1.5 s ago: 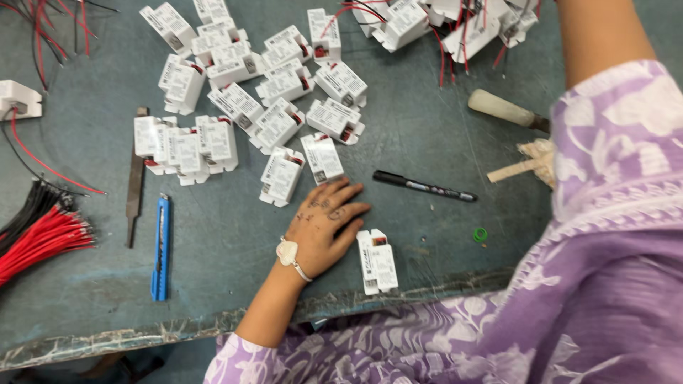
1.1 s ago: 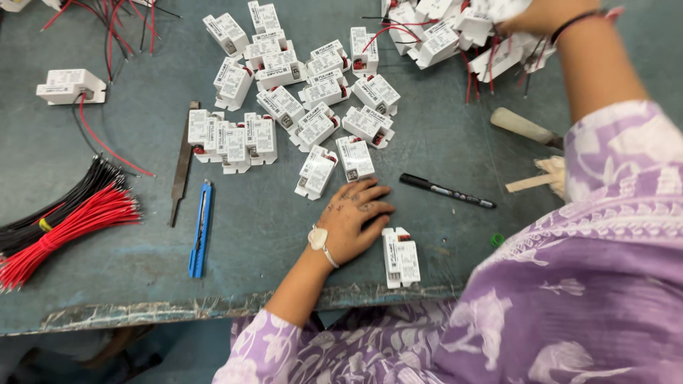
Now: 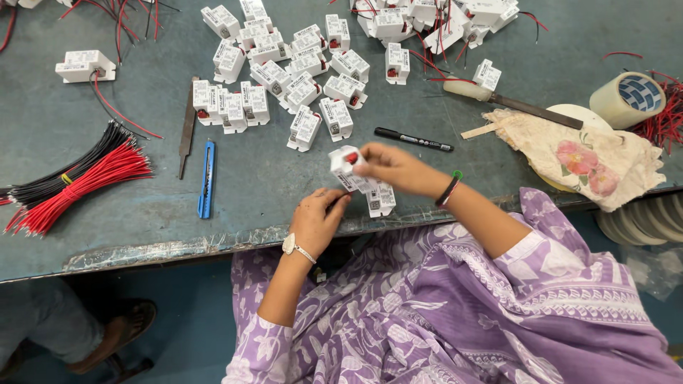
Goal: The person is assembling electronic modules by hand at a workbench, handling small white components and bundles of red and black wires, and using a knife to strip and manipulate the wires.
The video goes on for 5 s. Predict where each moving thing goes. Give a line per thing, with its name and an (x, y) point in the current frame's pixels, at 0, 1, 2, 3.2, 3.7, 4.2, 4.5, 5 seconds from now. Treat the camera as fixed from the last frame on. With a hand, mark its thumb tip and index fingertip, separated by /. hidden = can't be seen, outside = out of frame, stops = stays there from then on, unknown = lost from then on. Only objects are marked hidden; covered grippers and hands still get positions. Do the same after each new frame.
black marker pen: (413, 140) (378, 189) hidden (415, 110) (421, 137) stops
flat metal file with whitish handle: (512, 103) (512, 103) (512, 103) (512, 103) (512, 103) (512, 103) (512, 103) (536, 91)
white driver module: (380, 197) (380, 197) (380, 197) (352, 110) (343, 106) (343, 106) (343, 106) (334, 95)
white driver module: (348, 167) (356, 185) (356, 192) (325, 118) (319, 124) (319, 124) (319, 124) (314, 87)
left hand: (346, 199)/(345, 195) (359, 206)/(356, 205) (377, 235)/(374, 230) (346, 120)/(349, 127) (374, 123)/(375, 105) (391, 149)/(391, 133) (388, 146)/(385, 123) (358, 125)/(346, 102)
right hand: (362, 168)/(353, 159) (386, 146)/(397, 176) (371, 169)/(388, 188) (410, 114)/(407, 99) (372, 124)/(368, 134) outside (605, 49)/(623, 39) (472, 83)/(461, 62)

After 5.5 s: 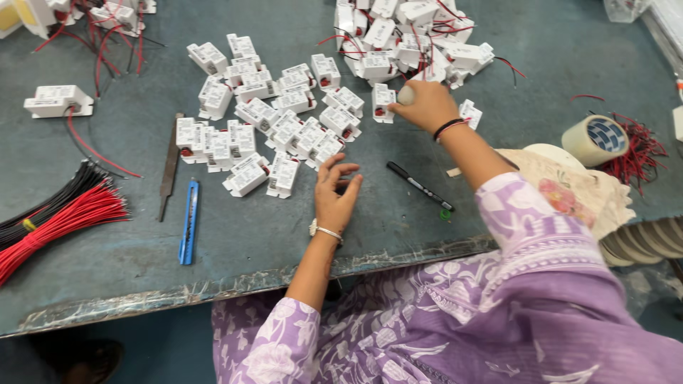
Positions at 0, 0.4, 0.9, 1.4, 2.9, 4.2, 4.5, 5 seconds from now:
flat metal file with whitish handle: (414, 99) (456, 138) (403, 204) (400, 250) (397, 231) (418, 255) (420, 217) (422, 220)
white driver module: (383, 102) (382, 95) (359, 219) (352, 233) (346, 228) (347, 229) (356, 233) (355, 230)
left hand: (359, 177)/(356, 168) (358, 172)/(356, 166) (350, 211)/(346, 203) (349, 259)/(348, 250) (352, 255)/(348, 250) (354, 259)/(354, 251) stops
right hand: (390, 106)/(406, 96) (382, 105)/(391, 92) (376, 214)/(349, 199) (516, 198)/(443, 204) (520, 206)/(445, 204) (568, 278)/(476, 232) (538, 173)/(470, 183) (546, 191)/(480, 174)

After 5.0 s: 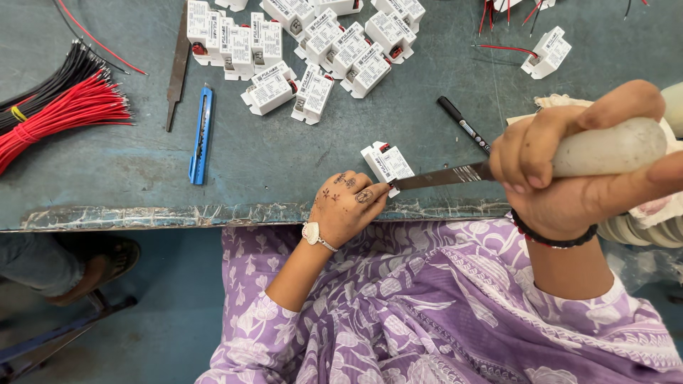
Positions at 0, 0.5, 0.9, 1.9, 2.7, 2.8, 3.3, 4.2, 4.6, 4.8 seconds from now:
flat metal file with whitish handle: (493, 171) (494, 169) (497, 175) (472, 181) (592, 81) (605, 38) (574, 123) (456, 138) (487, 181) (469, 173)
white driver module: (388, 165) (388, 166) (388, 166) (384, 166) (372, 150) (360, 113) (344, 81) stops
white driver module: (547, 52) (547, 52) (547, 52) (547, 52) (547, 52) (547, 52) (534, 40) (380, 167) (377, 157) (376, 158)
short red and black wires: (506, 48) (506, 48) (506, 48) (506, 48) (506, 48) (506, 48) (496, 49) (350, 204) (355, 188) (356, 183)
left hand: (385, 196)/(387, 188) (385, 195)/(387, 186) (385, 195)/(386, 187) (379, 196)/(384, 189) (381, 173)/(383, 146) (369, 139)/(368, 111) (351, 139)/(353, 125) (342, 180)/(332, 180) (368, 186)/(364, 181) (364, 189)/(362, 184)
right hand: outside/(592, 125) outside/(589, 136) outside/(580, 156) outside/(557, 146) outside/(638, 55) (579, 42)/(593, 38) (514, 64)/(537, 39) (400, 156)/(423, 119) outside/(572, 126) (662, 147)/(532, 120)

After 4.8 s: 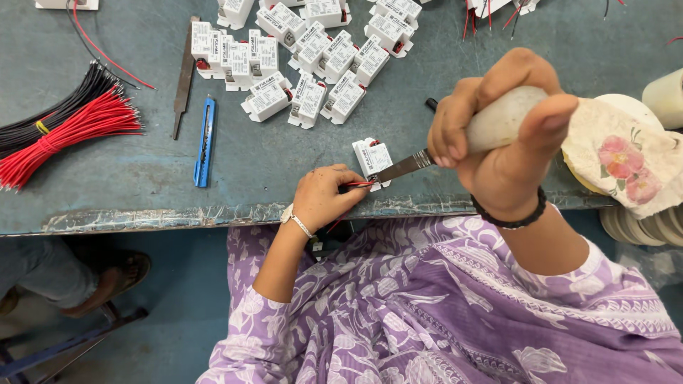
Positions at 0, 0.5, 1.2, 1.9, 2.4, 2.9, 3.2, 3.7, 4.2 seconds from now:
flat metal file with whitish handle: (438, 155) (428, 160) (434, 160) (426, 145) (431, 140) (529, 31) (529, 59) outside hidden
white driver module: (374, 161) (372, 157) (373, 156) (372, 153) (373, 157) (366, 103) (368, 84) stops
heap of white modules with wires: (499, 5) (499, 5) (499, 5) (499, 5) (499, 5) (499, 5) (499, 5) outside hidden
short red and black wires: (356, 187) (357, 186) (358, 187) (357, 186) (358, 218) (354, 125) (346, 104) (367, 114) (353, 119)
left hand: (364, 191)/(363, 187) (363, 187)/(360, 186) (367, 183)/(360, 186) (366, 183)/(359, 185) (364, 212)/(358, 211) (355, 128)/(360, 103) (347, 104)/(355, 87) (364, 109)/(373, 91) (348, 113)/(357, 95)
right hand: (582, 112)/(492, 106) (581, 152)/(491, 121) (604, 160)/(512, 129) (582, 115)/(496, 94) (559, 77)/(482, 92) (492, 23)/(520, 19) (458, 11)/outside outside unknown

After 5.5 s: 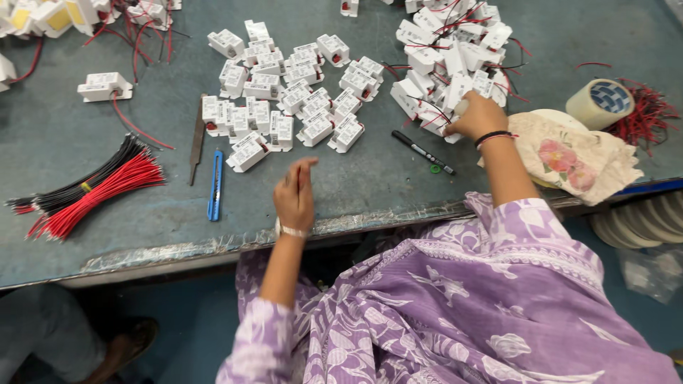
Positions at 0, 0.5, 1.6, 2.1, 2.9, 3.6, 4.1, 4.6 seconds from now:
flat metal file with whitish handle: (465, 108) (432, 195) (402, 160) (386, 159) (401, 170) (405, 175) (426, 155) (419, 169)
white driver module: (452, 130) (358, 212) (371, 191) (372, 193) (377, 199) stops
short red and black wires: (303, 171) (334, 224) (354, 210) (359, 210) (366, 212) (371, 215) (374, 214) (362, 220)
left hand: (307, 168)/(313, 161) (337, 228)/(337, 209) (363, 212)/(360, 224) (364, 212)/(364, 213) (366, 209)/(362, 209) (369, 216)/(367, 214) (370, 216)/(367, 211) (361, 221)/(366, 213)
right hand: (443, 137)/(463, 104) (358, 220)/(346, 189) (482, 104)/(441, 132) (458, 108)/(420, 124) (454, 101)/(426, 119) (429, 130)/(427, 140) (450, 95)/(446, 137) (440, 119)/(458, 125)

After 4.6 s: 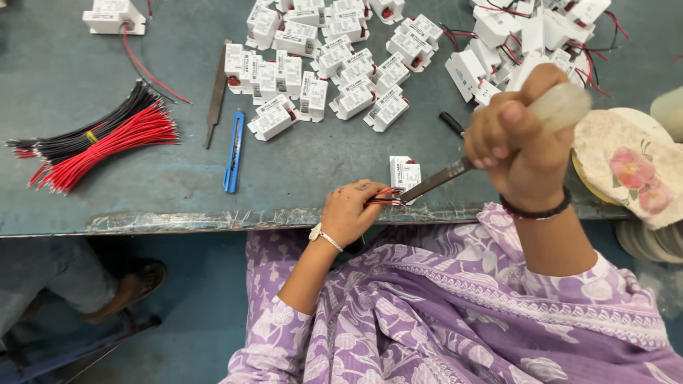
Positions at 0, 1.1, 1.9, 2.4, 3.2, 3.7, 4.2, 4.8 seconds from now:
flat metal file with whitish handle: (470, 162) (442, 165) (464, 165) (468, 169) (467, 171) (467, 172) (466, 171) (453, 160)
short red and black wires: (382, 198) (386, 206) (381, 211) (380, 209) (381, 209) (381, 209) (381, 208) (385, 226)
right hand: (516, 106)/(534, 116) (556, 117)/(483, 138) (612, 116)/(520, 140) (622, 121)/(528, 146) (628, 132)/(527, 154) (639, 126)/(533, 155) (638, 126)/(531, 157) (578, 104)/(498, 135)

